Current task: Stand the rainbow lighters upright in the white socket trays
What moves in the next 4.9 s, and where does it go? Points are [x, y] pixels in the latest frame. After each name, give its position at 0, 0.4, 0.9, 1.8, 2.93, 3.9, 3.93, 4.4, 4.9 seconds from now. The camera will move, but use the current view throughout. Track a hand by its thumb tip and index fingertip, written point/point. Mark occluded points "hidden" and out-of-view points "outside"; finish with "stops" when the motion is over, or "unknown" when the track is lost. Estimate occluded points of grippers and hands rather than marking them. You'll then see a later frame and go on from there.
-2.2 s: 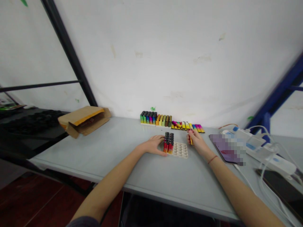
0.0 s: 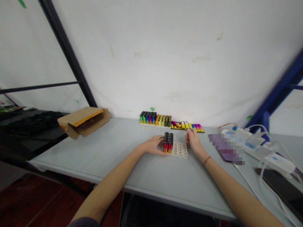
red-gold lighter: [188, 137] [178, 138] stops
blue-green lighter: [194, 126] [194, 126] [194, 126] [197, 134] hidden [197, 135] [197, 135] [198, 135] [191, 134]
right hand: [187, 129]/[187, 134] [177, 136]/[176, 136] [175, 139]/[173, 135] [197, 135]/[198, 134] unknown

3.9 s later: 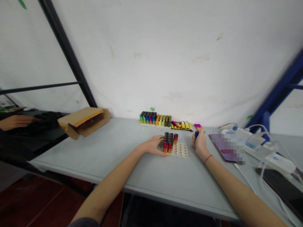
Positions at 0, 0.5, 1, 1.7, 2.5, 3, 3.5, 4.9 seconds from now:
blue-green lighter: [196, 135] [198, 135] [191, 134] [177, 140] stops
purple-gold lighter: [175, 124] [175, 124] [175, 124] [175, 124] [177, 121] [193, 131] hidden hidden
right hand: [198, 128]/[196, 137] [200, 129]/[197, 137] [191, 127]/[190, 134] [177, 140]/[177, 137] [178, 124]/[177, 123] [189, 130]/[189, 132] unknown

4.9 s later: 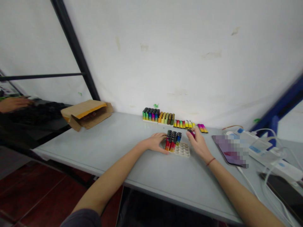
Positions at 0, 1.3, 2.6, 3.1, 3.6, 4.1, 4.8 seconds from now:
purple-gold lighter: [201, 128] [199, 127] [193, 136] [199, 137] [200, 136] [200, 136] [181, 144]

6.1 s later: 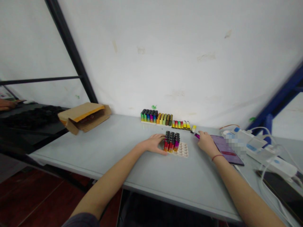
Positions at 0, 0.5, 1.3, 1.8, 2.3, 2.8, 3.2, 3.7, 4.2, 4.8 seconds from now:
purple-gold lighter: [198, 136] [195, 136] [197, 137] [197, 138] [195, 137] [182, 143] [177, 147] stops
silver-yellow lighter: [194, 129] [194, 129] [194, 129] [194, 129] [194, 129] [194, 129] [194, 129] [194, 129] [195, 131] [194, 135]
right hand: [201, 140]/[198, 136] [194, 127]/[193, 139] [199, 130]/[197, 139] [200, 130]/[197, 140] [198, 130]/[194, 139] [179, 142]/[181, 142] [177, 147]/[181, 144] [186, 135]/[187, 137] [197, 138]/[191, 133] [199, 138]/[191, 133]

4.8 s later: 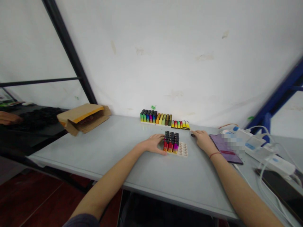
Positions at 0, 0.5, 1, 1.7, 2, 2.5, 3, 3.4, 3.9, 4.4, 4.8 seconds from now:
silver-yellow lighter: [194, 135] [192, 132] [194, 133] [198, 136] [196, 137] [190, 136] [181, 138] stops
right hand: [199, 138]/[190, 133] [191, 135]/[190, 132] unknown

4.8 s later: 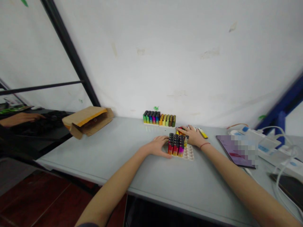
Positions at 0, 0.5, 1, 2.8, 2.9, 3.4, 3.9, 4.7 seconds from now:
silver-yellow lighter: [203, 134] [200, 134] [203, 134] [197, 137] [197, 135] [187, 143] stops
silver-yellow lighter: [186, 126] [186, 126] [186, 126] [186, 126] [186, 126] [186, 126] [186, 126] [196, 133]
right hand: [182, 136]/[176, 129] [204, 133]/[204, 135] [202, 124]/[199, 134] [196, 128]/[194, 137] [191, 129]/[193, 135] [186, 141]/[184, 138] [198, 134]/[196, 134] [194, 130]/[194, 136]

